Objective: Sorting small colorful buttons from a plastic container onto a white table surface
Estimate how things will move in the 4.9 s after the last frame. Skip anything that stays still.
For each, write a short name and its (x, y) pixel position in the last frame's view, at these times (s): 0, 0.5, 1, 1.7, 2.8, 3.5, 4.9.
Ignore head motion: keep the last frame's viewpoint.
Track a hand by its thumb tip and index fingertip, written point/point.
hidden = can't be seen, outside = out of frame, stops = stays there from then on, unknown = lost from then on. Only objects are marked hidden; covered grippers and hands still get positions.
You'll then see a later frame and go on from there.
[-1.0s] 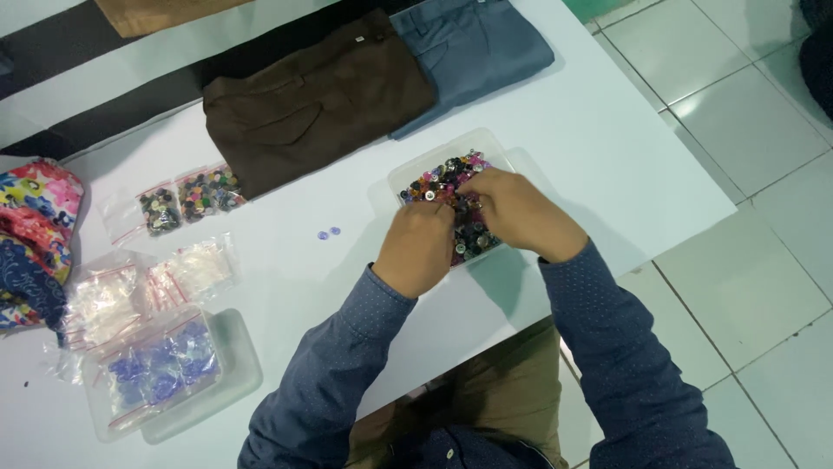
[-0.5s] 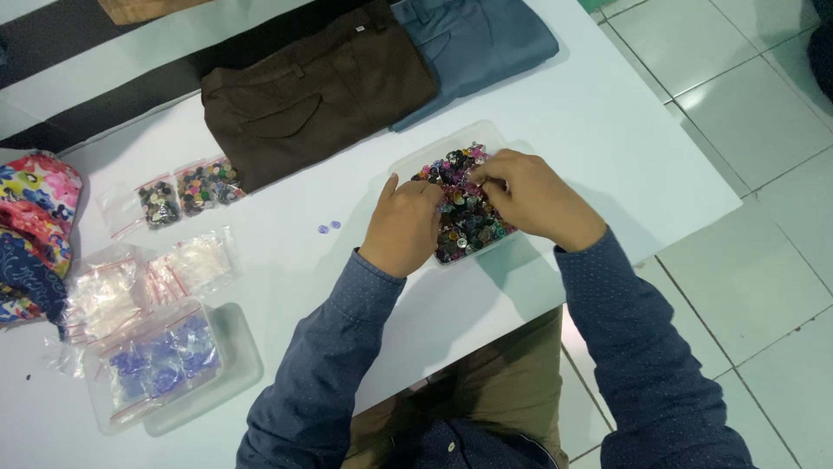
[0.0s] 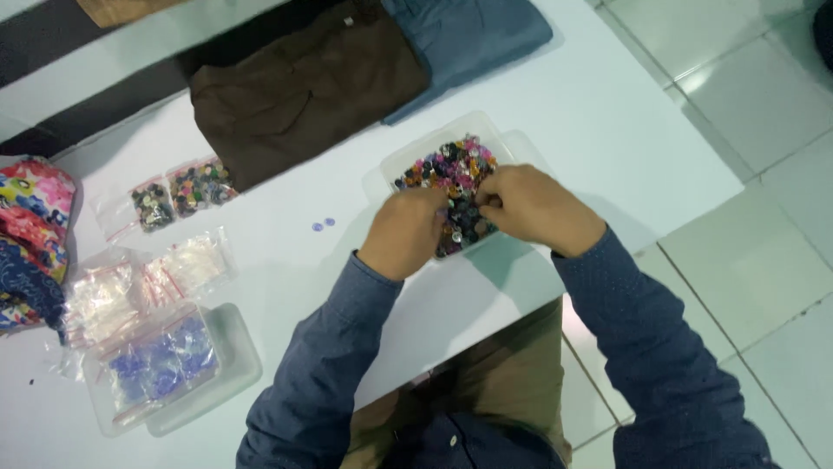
small purple button: hidden hidden hidden hidden hidden (406, 207) (314, 251)
left hand: (436, 219)/(439, 213) (438, 204)/(441, 200) (448, 205)/(456, 191) (421, 198)/(428, 197) (411, 201)/(416, 192) (421, 204)/(424, 193) (320, 254)/(315, 245)
right hand: (483, 207)/(483, 204) (484, 190)/(478, 193) (490, 191)/(467, 172) (468, 208)/(458, 199) (472, 183)/(466, 170) (471, 200)/(467, 189) (320, 250)/(318, 241)

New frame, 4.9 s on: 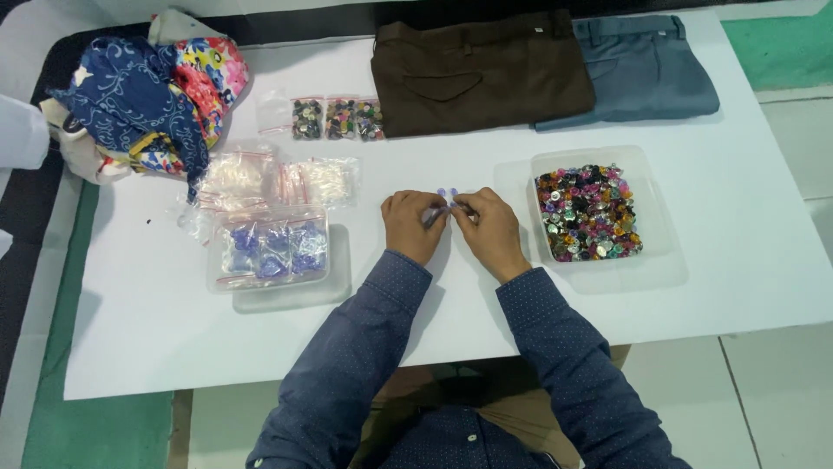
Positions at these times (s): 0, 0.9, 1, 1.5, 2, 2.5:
left hand: (443, 215)/(444, 206) (538, 204)/(550, 196) (578, 196)/(590, 189) (586, 208)/(595, 206) (552, 189)/(562, 179) (560, 195)/(561, 197)
right hand: (455, 210)/(455, 202) (567, 232)/(561, 215) (622, 215)/(618, 203) (657, 204)/(645, 193) (580, 177)/(580, 178) (622, 195)/(614, 186)

